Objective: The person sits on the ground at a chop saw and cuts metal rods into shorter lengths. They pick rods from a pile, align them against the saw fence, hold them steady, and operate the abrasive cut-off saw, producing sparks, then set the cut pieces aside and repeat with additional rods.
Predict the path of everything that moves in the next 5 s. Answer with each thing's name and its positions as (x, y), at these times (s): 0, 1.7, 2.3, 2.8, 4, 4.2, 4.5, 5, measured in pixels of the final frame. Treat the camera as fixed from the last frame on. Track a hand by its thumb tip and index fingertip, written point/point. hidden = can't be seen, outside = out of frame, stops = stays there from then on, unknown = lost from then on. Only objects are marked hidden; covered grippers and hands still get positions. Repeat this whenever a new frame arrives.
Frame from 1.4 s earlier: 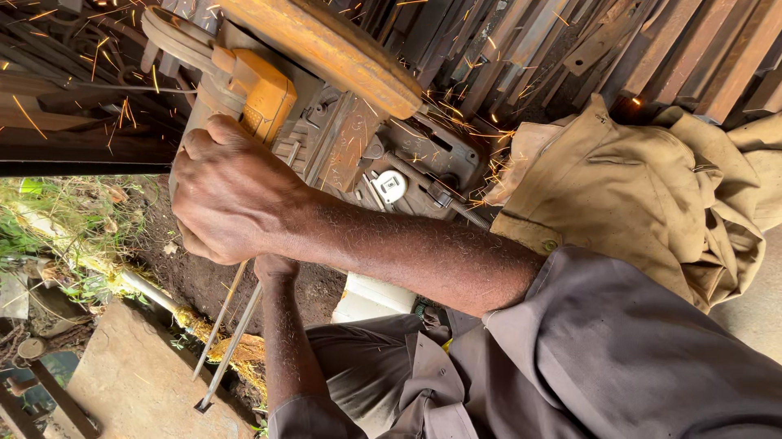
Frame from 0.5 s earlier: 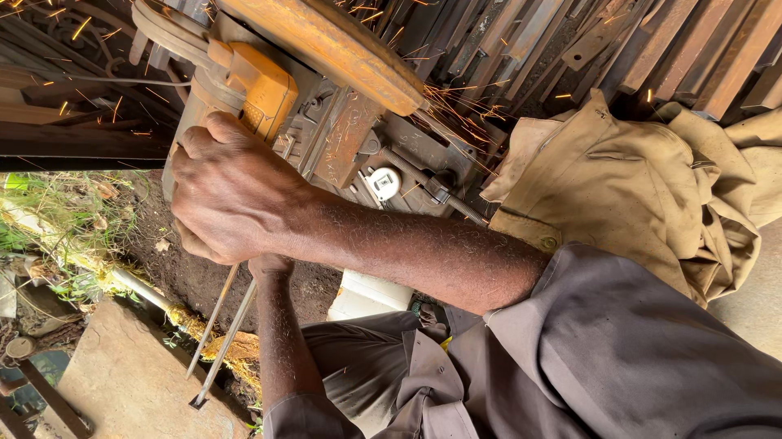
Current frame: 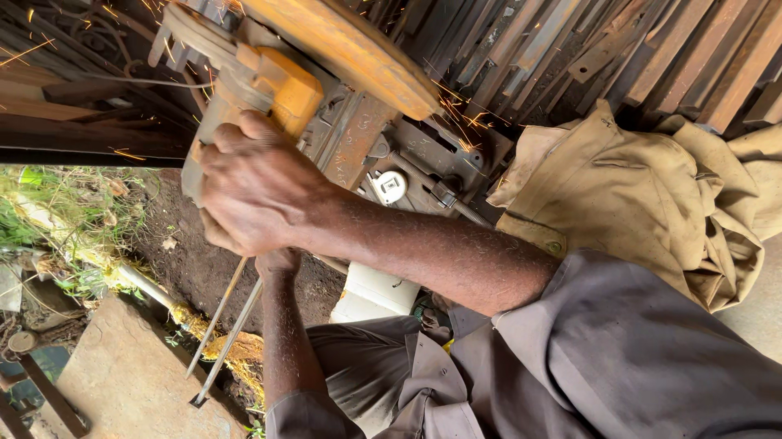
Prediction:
orange chop saw head with green disc: (283, 76) hidden (214, 75) stops
gauge rod with end tab: (268, 268) (295, 251) (303, 242) (295, 264) (295, 264) (295, 264) (295, 264) (316, 252)
short grey steel rod: (272, 254) (290, 251) (311, 223) (299, 234) (242, 262) (245, 265) (244, 268) (245, 247)
left hand: (299, 222)/(283, 223) (313, 330)/(327, 320) (291, 278)/(289, 276) (281, 282)/(272, 279) (223, 280)/(227, 270) (232, 271)/(233, 267) (251, 260)/(245, 251) (324, 264)/(322, 252)
right hand: (281, 176)/(289, 164) (204, 160)/(198, 142) (331, 183)/(321, 178) (325, 185)/(316, 176) (338, 301)/(343, 300) (365, 304)/(368, 299) (370, 232)/(368, 227) (420, 112)/(417, 110)

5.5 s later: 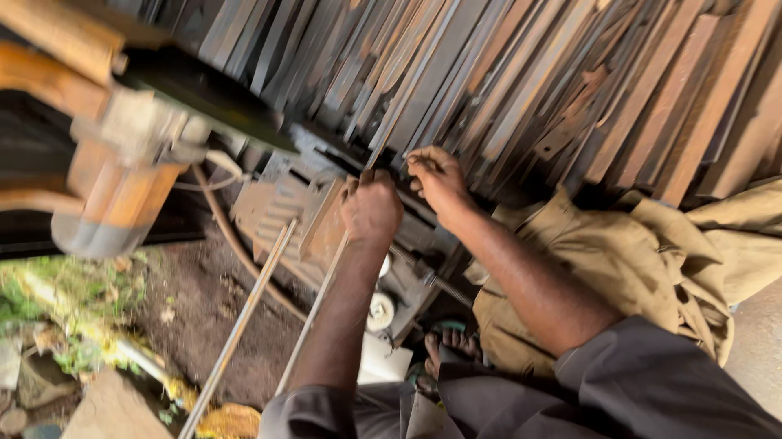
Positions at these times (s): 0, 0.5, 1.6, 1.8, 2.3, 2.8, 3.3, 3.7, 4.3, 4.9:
grey steel rod with rust patches: (409, 88) (421, 51) (306, 290) (290, 308) (280, 313) (278, 327) (275, 346) (268, 356) (258, 347) (259, 323)
left hand: (387, 193)/(380, 184) (376, 153)/(368, 133) (256, 395)/(253, 383) (296, 315)/(295, 313) (281, 299)/(288, 301) (279, 317)/(285, 320) (278, 344)/(275, 346) (263, 371)/(257, 373) (253, 357)/(249, 362) (280, 379)/(275, 371)
right hand: (410, 161)/(409, 162) (413, 147)/(411, 146) (408, 172)/(408, 169) (379, 236)/(379, 232) (380, 251)/(376, 239) (377, 253)/(377, 243) (385, 264)/(386, 258) (353, 294)/(336, 285) (338, 298)/(313, 271) (326, 284)/(318, 278)

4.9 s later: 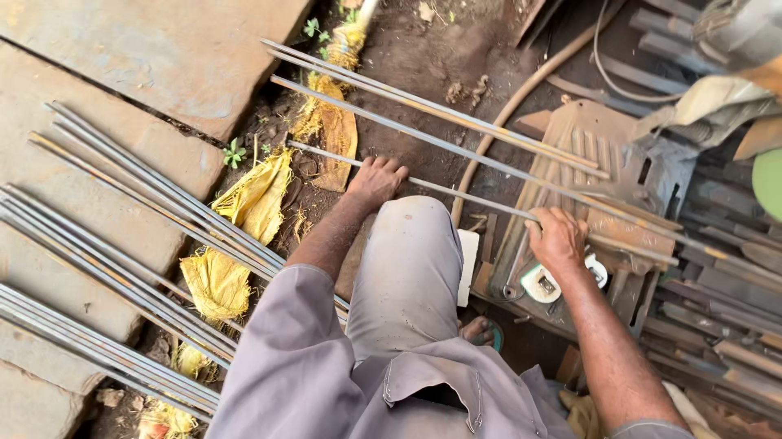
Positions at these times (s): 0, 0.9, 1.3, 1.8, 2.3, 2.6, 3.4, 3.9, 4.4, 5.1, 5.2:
orange chop saw head with green disc: (748, 85) (748, 85) (748, 85) (748, 85) (748, 85) (748, 85) outside outside outside outside outside
gauge rod with end tab: (480, 201) (462, 164) (465, 154) (471, 160) (461, 158) (466, 160) (461, 157) (463, 152) (452, 148) (443, 141) (442, 142)
grey steel rod with rust patches: (477, 157) (477, 157) (470, 152) (473, 159) (458, 158) (460, 158) (453, 154) (455, 146) (444, 142) (434, 135) (433, 135)
left hand: (398, 177)/(402, 169) (391, 145)/(394, 138) (390, 134)/(397, 128) (416, 146)/(421, 139) (447, 158)/(427, 147) (468, 159)/(448, 155) (478, 165)/(458, 154) (468, 156)/(443, 145) (465, 152)/(442, 142) (460, 149)/(444, 131) (461, 150)/(443, 132)
right hand: (527, 225)/(531, 214) (545, 201)/(548, 189) (541, 191)/(544, 180) (540, 192)/(540, 182) (532, 191)/(533, 185) (529, 194)/(524, 187) (738, 58)/(769, 34) (724, 148)/outside (770, 162)/(768, 208) (770, 173)/(764, 209) (776, 170)/(766, 215)

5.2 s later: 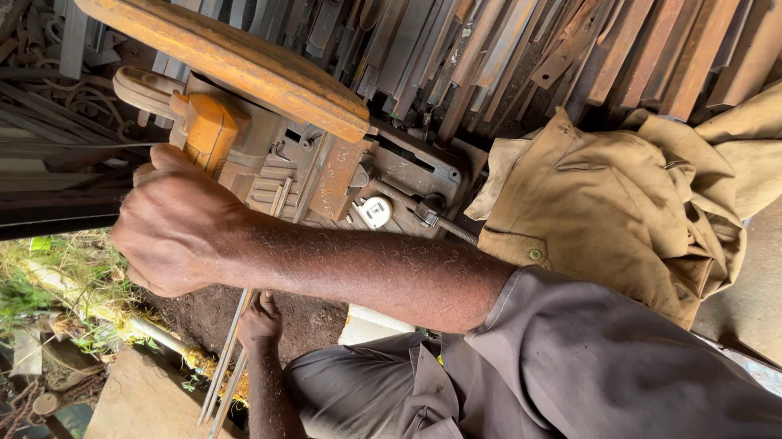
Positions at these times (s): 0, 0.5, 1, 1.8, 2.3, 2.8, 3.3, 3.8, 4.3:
orange chop saw head with green disc: (224, 116) (220, 105) (238, 118) (241, 122) (242, 122) (244, 125) (248, 127) stops
right hand: (143, 259)/(188, 252) (138, 254)/(185, 247) (169, 265)/(211, 247) (177, 270)/(217, 249) (183, 272)/(220, 245) (186, 272)/(223, 246) (191, 275)/(225, 249) stops

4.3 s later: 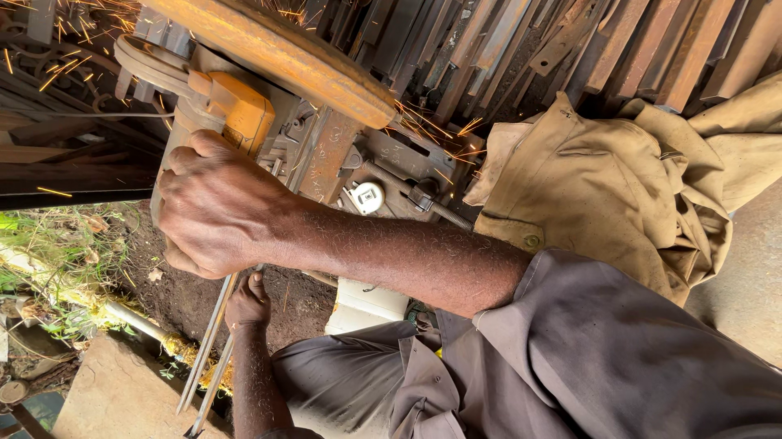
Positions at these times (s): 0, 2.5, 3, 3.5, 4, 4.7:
orange chop saw head with green disc: (242, 95) hidden hidden hidden outside outside
gauge rod with end tab: (250, 289) (275, 273) (275, 273) (272, 282) (283, 279) (260, 334)
grey steel rod with rust patches: (253, 283) (244, 251) (236, 254) (226, 260) stops
left hand: (256, 271)/(257, 279) (223, 282)/(222, 276) (215, 278)/(215, 276) (288, 272)/(284, 271) (309, 276)/(301, 266) (340, 175)/(333, 172)

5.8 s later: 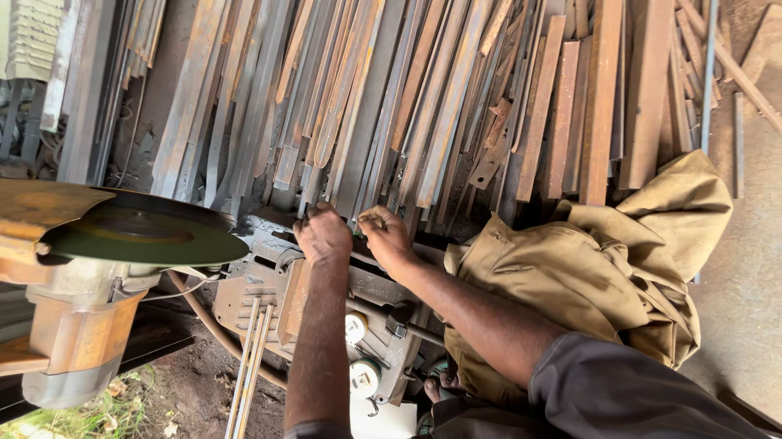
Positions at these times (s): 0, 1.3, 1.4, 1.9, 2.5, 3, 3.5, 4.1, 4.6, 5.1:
long steel stock rod: (348, 110) (275, 418) (273, 426) outside outside outside outside outside (265, 438) (269, 438)
left hand: (330, 223)/(319, 214) (276, 398)/(282, 399) (273, 409)/(280, 408) (264, 431)/(270, 428) outside outside outside outside outside outside
right hand: (359, 219)/(358, 220) (369, 295)/(366, 282) (369, 293)/(365, 277) (366, 290)/(365, 272) (344, 339)/(325, 331) (325, 350)/(305, 348) (301, 350)/(289, 350) (281, 368)/(271, 371) (288, 356)/(281, 357) (303, 347)/(287, 354)

